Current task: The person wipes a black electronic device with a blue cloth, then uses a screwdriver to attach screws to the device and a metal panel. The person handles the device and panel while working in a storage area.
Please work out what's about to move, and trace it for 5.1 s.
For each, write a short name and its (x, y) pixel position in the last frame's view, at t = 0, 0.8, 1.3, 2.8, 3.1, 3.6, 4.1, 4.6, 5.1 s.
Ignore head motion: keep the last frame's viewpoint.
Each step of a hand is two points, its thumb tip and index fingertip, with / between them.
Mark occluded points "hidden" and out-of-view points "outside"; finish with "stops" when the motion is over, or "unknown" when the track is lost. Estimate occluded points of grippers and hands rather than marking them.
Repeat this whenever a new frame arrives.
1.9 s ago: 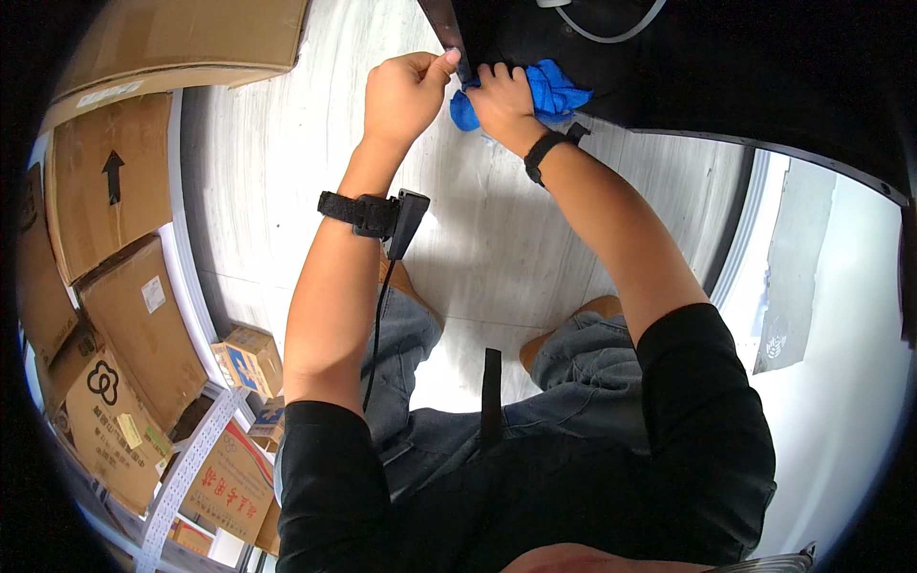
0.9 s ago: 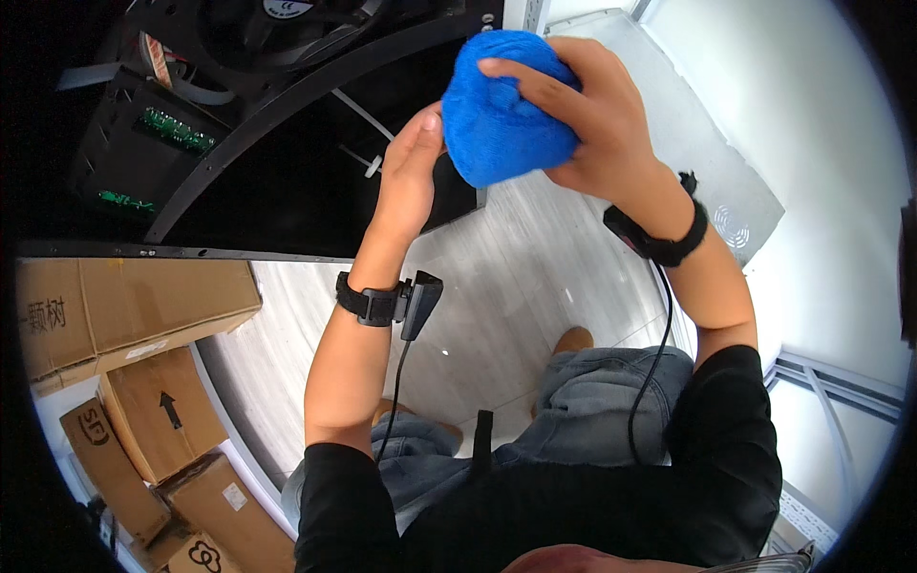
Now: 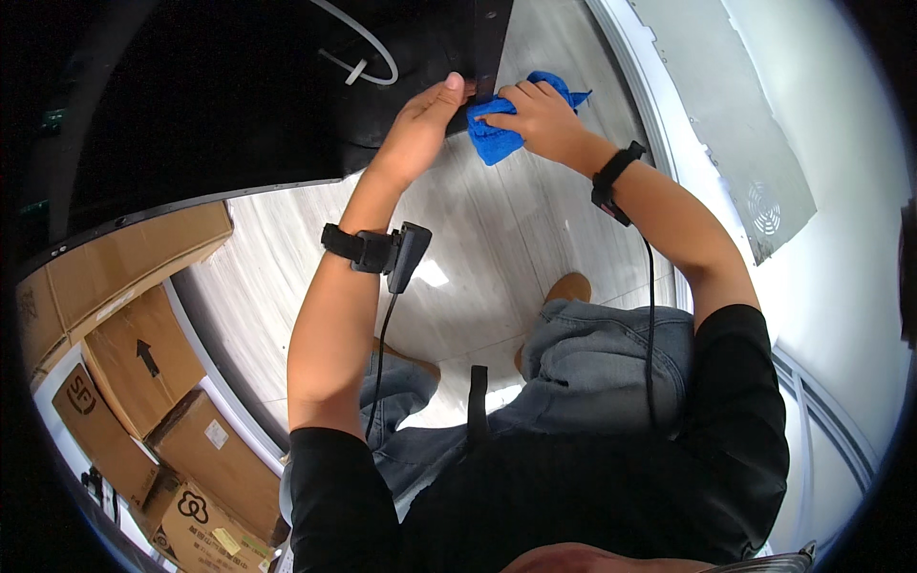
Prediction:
bright blue cloth: (506, 123) (424, 158) (415, 141) (405, 138) (385, 123) (406, 157) (401, 130) (443, 166) (450, 128)
left hand: (452, 71)/(471, 85) (456, 131)/(453, 112) (379, 210)/(360, 187) (409, 205)/(386, 175) stops
right hand: (511, 123)/(484, 120) (436, 158)/(428, 132) (441, 163)/(403, 147) (420, 158)/(398, 132) (389, 135)/(376, 111) (418, 176)/(400, 147) (401, 143)/(390, 117) (433, 169)/(436, 143) (435, 96)/(447, 87)

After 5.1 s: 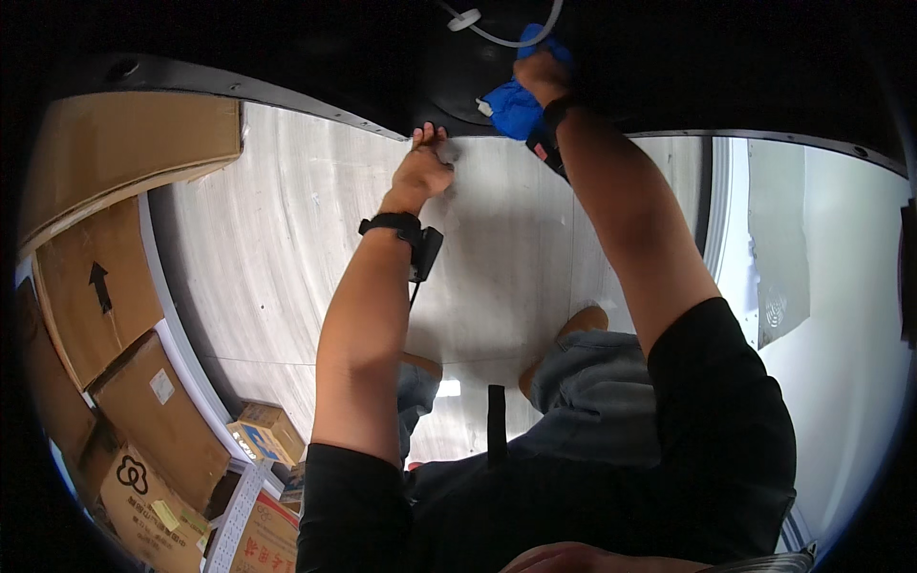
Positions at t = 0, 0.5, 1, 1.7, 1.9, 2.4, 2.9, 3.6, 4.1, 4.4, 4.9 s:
bright blue cloth: (520, 97) (521, 104) (462, 99) (455, 109) (456, 134) (444, 115) (538, 135) (538, 135) (537, 97) (538, 100) (539, 144)
left hand: (446, 165)/(440, 129) (447, 167)/(442, 127) (454, 171)/(445, 129) (445, 172)/(449, 133) (447, 174)/(450, 137) (438, 173)/(434, 163) (468, 154)/(453, 114) (470, 159)/(455, 119) (477, 168)/(462, 122) (472, 163)/(462, 124) (460, 159)/(463, 127)
right hand: (520, 60)/(532, 55) (511, 93)/(533, 66) (464, 129)/(460, 102) (434, 77)/(436, 66) (434, 108)/(434, 99) (437, 152)/(424, 128) (526, 169)/(532, 121) (523, 132)/(555, 95) (531, 89)/(555, 55) (527, 87)/(561, 54) (526, 145)/(562, 109)

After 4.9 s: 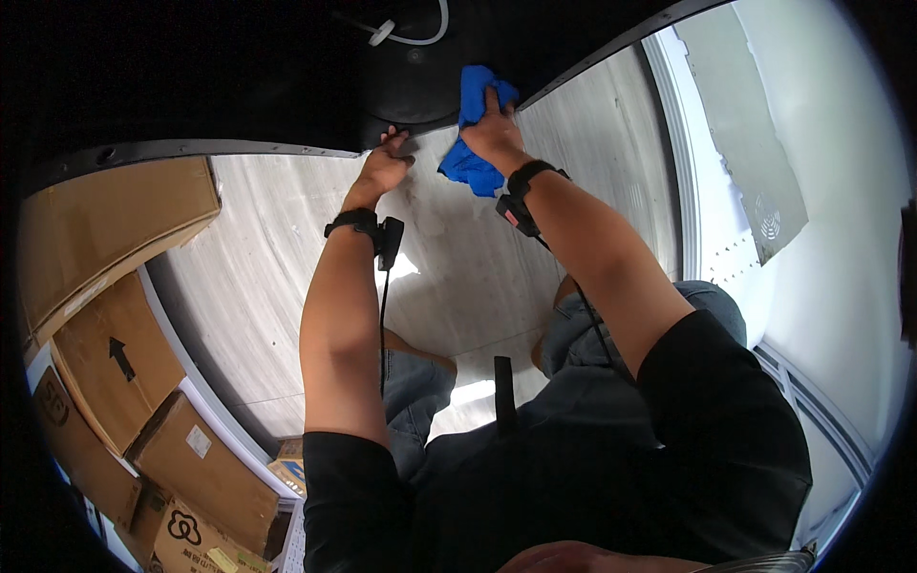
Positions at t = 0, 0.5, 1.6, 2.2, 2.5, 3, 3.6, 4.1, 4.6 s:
bright blue cloth: (477, 126) (413, 141) (439, 127) (424, 135) (456, 124) (432, 109) (407, 115) (466, 101) (409, 141)
left hand: (410, 161)/(406, 131) (394, 162)/(374, 129) (392, 176)/(374, 137) (388, 175)/(377, 135) (391, 176)/(378, 137) (394, 174)/(379, 137) stops
right hand: (464, 130)/(490, 87) (420, 163)/(409, 115) (440, 136)/(437, 92) (429, 144)/(426, 97) (457, 127)/(453, 85) (435, 111)/(423, 71) (422, 133)/(400, 108) (462, 101)/(467, 73) (425, 171)/(412, 126)

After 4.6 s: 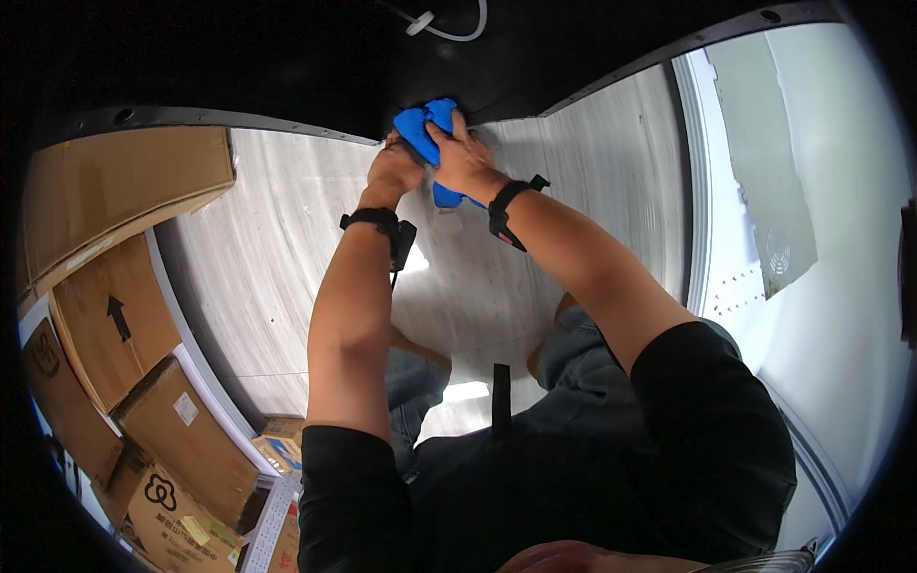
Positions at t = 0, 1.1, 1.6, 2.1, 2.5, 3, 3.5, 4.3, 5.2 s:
bright blue cloth: (428, 136) (436, 142) (488, 168) (601, 215) (695, 226) hidden hidden hidden hidden
left hand: (415, 164)/(395, 128) (405, 159)/(385, 127) (472, 155)/(465, 134) (618, 203)/(622, 175) (697, 221)/(689, 172) unknown
right hand: (442, 168)/(433, 121) (452, 172)/(441, 124) (484, 187)/(513, 127) (597, 217)/(644, 174) (720, 211)/(736, 199) unknown

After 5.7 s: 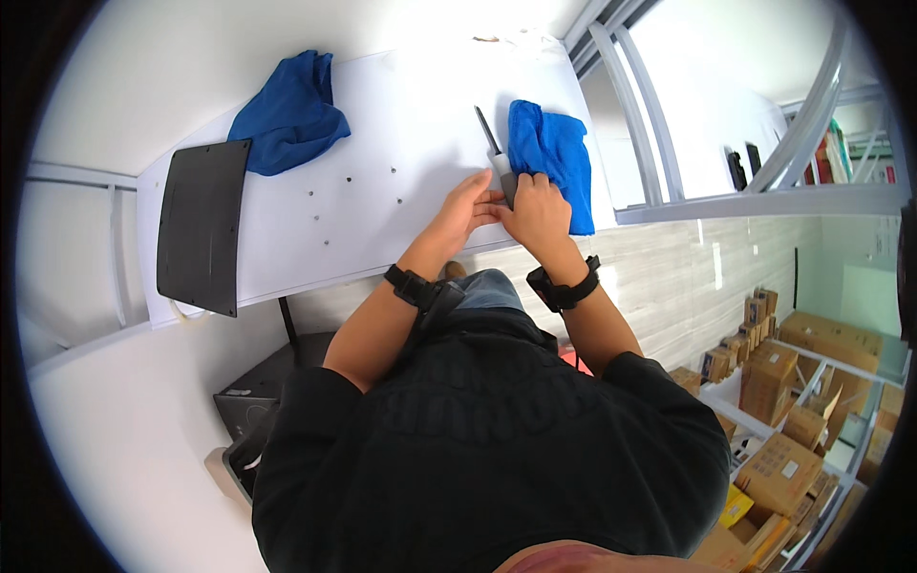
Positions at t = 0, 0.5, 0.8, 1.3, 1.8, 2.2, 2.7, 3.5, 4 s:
gray-handled screwdriver: (499, 162) (486, 160) (337, 180) (245, 122) (229, 107) (181, 136) (220, 372) (256, 397) (259, 398)
curved black cover panel: (202, 226) (202, 226) (202, 226) (220, 225) (214, 222) (167, 271) (254, 446) (290, 442) (291, 443)
left hand: (487, 170)/(498, 180) (456, 172)/(477, 170) (254, 266)/(255, 248) (233, 299)/(230, 298) (230, 297)/(218, 297) (206, 369)/(203, 375) (297, 515)/(298, 517) (315, 497)/(317, 498) (314, 499)/(317, 500)
right hand: (503, 207)/(521, 186) (498, 204)/(498, 180) (361, 213)/(341, 202) (229, 146)/(240, 126) (219, 132)/(221, 125) (164, 175)/(163, 153) (225, 396)/(224, 385) (257, 416)/(255, 407) (257, 416)/(253, 407)

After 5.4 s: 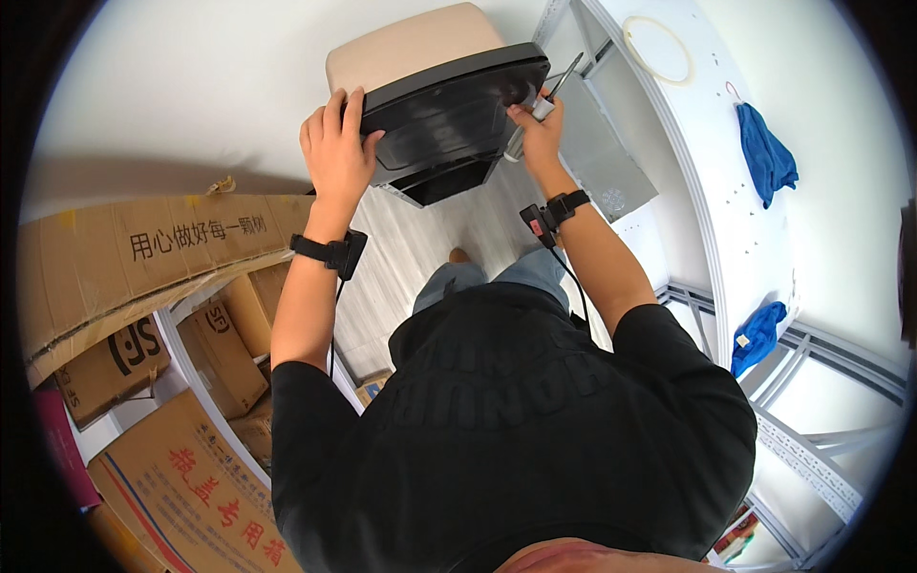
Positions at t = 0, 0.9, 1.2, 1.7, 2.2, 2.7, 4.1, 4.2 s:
gray-handled screwdriver: (540, 110) (516, 141) (508, 146) (506, 146) (511, 143) (518, 134) (674, 214) (705, 240)
left hand: (374, 131)/(360, 88) (369, 130)/(362, 91) (380, 124)/(368, 82) (421, 102)/(409, 74) (420, 98)/(405, 73) (414, 93)/(405, 71) (649, 154)/(653, 150) (687, 182)/(691, 177)
right hand: (516, 110)/(537, 90) (500, 136)/(508, 124) (493, 140)/(501, 129) (490, 143)/(497, 132) (495, 141)/(500, 127) (503, 134)/(506, 113) (664, 227)/(677, 214) (695, 249)/(704, 239)

